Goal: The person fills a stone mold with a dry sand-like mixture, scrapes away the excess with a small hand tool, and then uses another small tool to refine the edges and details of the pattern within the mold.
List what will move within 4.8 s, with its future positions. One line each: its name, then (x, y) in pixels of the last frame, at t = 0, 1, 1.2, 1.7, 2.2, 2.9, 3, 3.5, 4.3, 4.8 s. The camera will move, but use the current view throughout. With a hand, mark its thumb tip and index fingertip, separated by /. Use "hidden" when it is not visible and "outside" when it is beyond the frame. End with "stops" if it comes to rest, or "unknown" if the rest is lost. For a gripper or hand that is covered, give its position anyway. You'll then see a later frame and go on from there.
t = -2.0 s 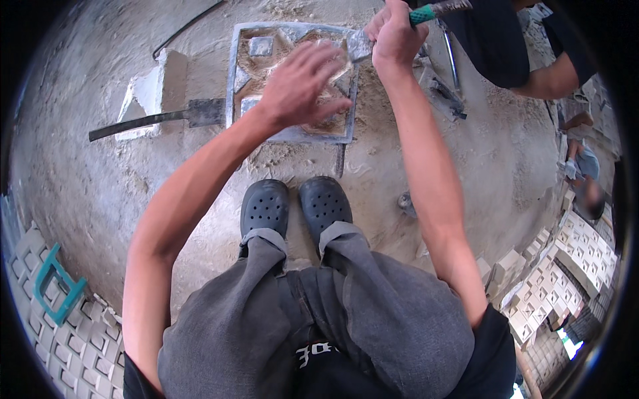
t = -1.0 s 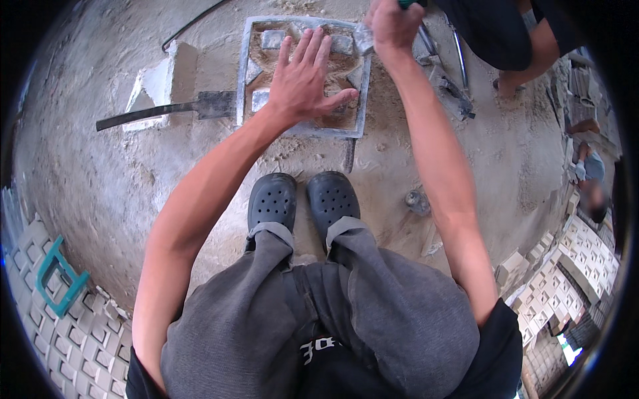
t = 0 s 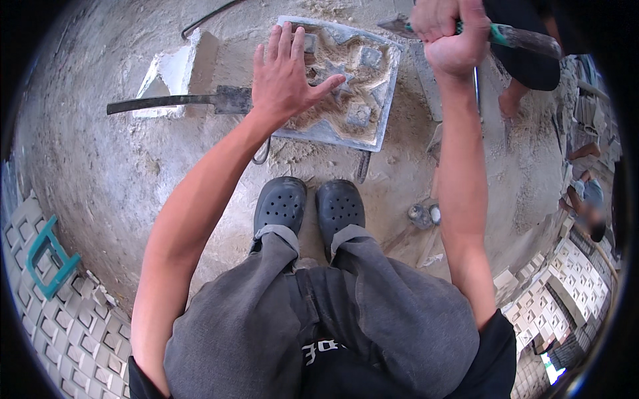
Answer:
metal tamper with green-wrapped handle: (469, 32) (421, 33) (432, 18) (466, 38) (468, 62) (414, 66) (430, 62) (437, 65) (440, 57) (395, 59)
right hand: outside/(449, 33) (407, 11)/(407, 37) outside/(414, 26) (460, 8)/(455, 34) (460, 25)/(452, 56) (386, 50)/(395, 71) (397, 51)/(407, 73) (434, 36)/(425, 59) (497, 38)/(450, 22) (393, 84)/(406, 74)

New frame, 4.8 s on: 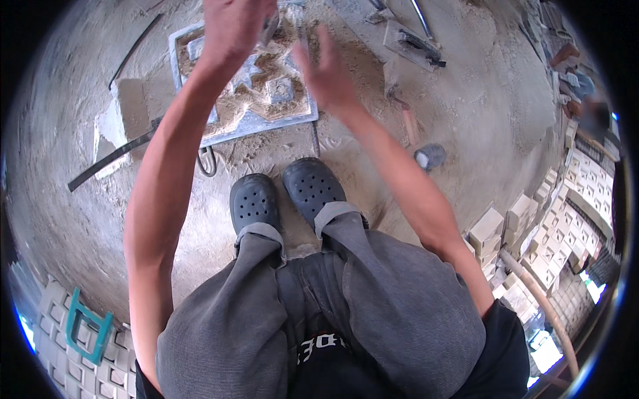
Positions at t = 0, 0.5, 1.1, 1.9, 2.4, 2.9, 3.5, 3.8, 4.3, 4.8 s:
metal tamper with green-wrapped handle: (268, 22) (258, 33) (232, 33) (235, 27) (250, 11) (258, 26) (256, 44) (267, 29) (311, 21) (358, 55)
left hand: outside (277, 8)/(264, 41) (247, 12)/(233, 43) (256, 6)/(238, 38) outside/(250, 0) outside/(249, 38) (265, 15)/(249, 48) (294, 15)/(297, 3) (215, 63)/(202, 33) (229, 69)/(193, 51)
right hand: (291, 45)/(310, 28) (288, 66)/(300, 64) (280, 65)/(293, 68) (282, 66)/(294, 68) (289, 61)/(298, 67) (290, 61)/(295, 71) (298, 59)/(296, 63) (294, 40)/outside (278, 7)/(282, 37) (320, 28)/(336, 71)

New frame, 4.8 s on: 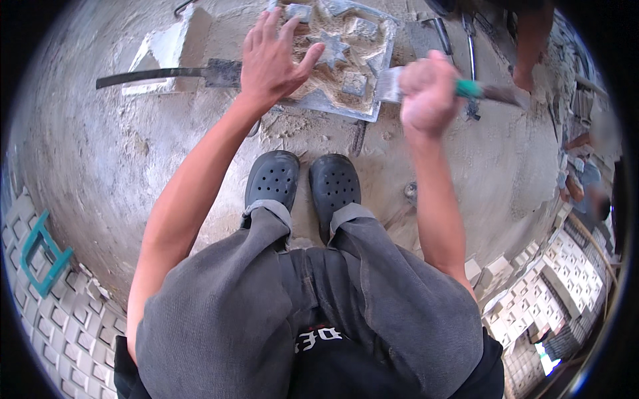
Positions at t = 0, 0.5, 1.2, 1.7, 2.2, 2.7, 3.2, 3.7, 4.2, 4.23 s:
metal tamper with green-wrapped handle: (449, 88) (442, 90) (427, 119) (384, 120) (379, 89) (376, 75) (387, 39) (376, 9) outside outside
right hand: (430, 54)/(426, 91) (426, 52)/(422, 91) (432, 87)/(414, 113) (367, 97)/(370, 119) (366, 63)/(359, 90) (364, 48)/(360, 80) (366, 10)/(360, 46) outside/(342, 14) outside outside

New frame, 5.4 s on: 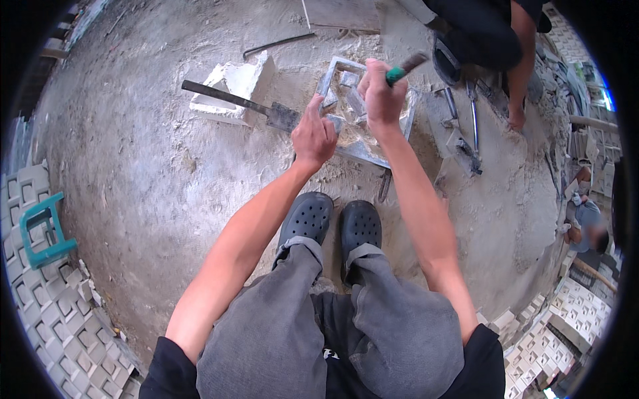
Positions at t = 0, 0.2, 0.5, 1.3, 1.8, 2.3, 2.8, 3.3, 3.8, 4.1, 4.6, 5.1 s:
metal tamper with green-wrapped handle: (386, 82) (381, 101) (401, 108) (372, 62) (391, 39) (364, 53) (374, 60) (340, 45) (335, 43) (351, 50) (382, 80) (375, 75)
right hand: (369, 63)/(369, 87) (368, 80)/(368, 103) (387, 82)/(381, 103) (357, 45)/(361, 68) (382, 23)/(371, 41) (365, 13)/(374, 41) (383, 24)/(384, 50) outside/(330, 26) outside/(340, 20) (352, 13)/(352, 38) (375, 47)/(367, 71) (363, 46)/(362, 70)

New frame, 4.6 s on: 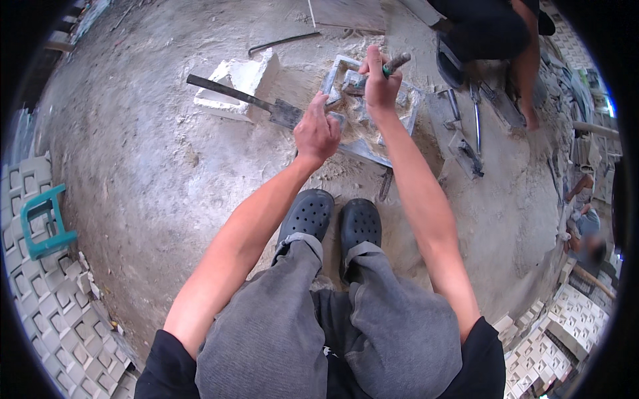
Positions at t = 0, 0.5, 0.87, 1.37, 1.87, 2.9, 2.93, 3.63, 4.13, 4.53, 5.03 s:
metal tamper with green-wrapped handle: (377, 75) (370, 71) (367, 66) (463, 171) (423, 196) (410, 189) stops
trowel with wooden handle: hidden hidden hidden hidden (446, 196) (446, 196) (446, 196) (446, 196) (455, 190) (486, 226) (501, 219)
left hand: (329, 115)/(324, 94) (333, 115)/(328, 93) (330, 118)/(325, 97) (350, 118)/(333, 88) (334, 142)/(328, 106) (415, 184)/(435, 132) (414, 186)/(436, 134) (363, 166)/(390, 131) (396, 163)/(412, 134) (416, 144)/(415, 123) (405, 142)/(408, 126)
right hand: (372, 44)/(364, 68) (360, 43)/(359, 66) (358, 42)/(351, 65) (473, 141)/(466, 157) (417, 170)/(415, 182) (465, 332)/(555, 226) (472, 336)/(555, 225) (447, 203)/(445, 204) (439, 204)/(445, 199) (468, 239)/(473, 235) (482, 215)/(483, 216)

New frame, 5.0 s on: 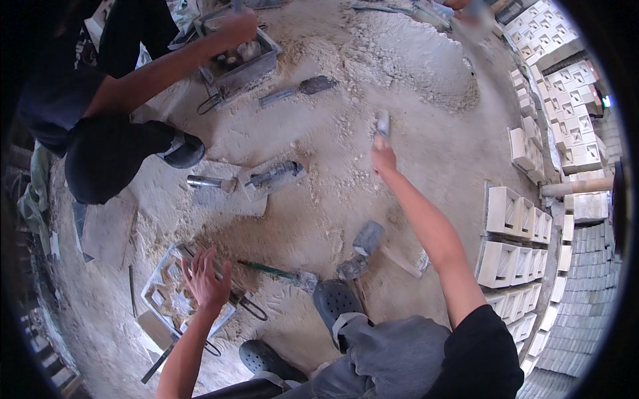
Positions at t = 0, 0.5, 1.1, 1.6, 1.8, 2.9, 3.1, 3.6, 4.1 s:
trowel with wooden handle: (381, 138) (371, 78) (372, 85) (387, 84) (363, 74) (349, 81) (341, 84) (351, 86) (375, 128)
left hand: (226, 264)/(212, 252) (221, 270)/(212, 260) (223, 273)/(216, 264) (224, 275)/(217, 266) (225, 276)/(218, 268) (224, 271)/(217, 265) (225, 270)/(219, 265) (225, 271)/(221, 266) (229, 292)/(218, 263)
right hand: (372, 147)/(377, 142) (368, 101)/(372, 90) (375, 108)/(377, 99) (386, 95)/(387, 92) (365, 85)/(365, 82) (342, 94)/(341, 96) (336, 93)/(335, 97) (346, 95)/(346, 98) (379, 130)/(381, 125)

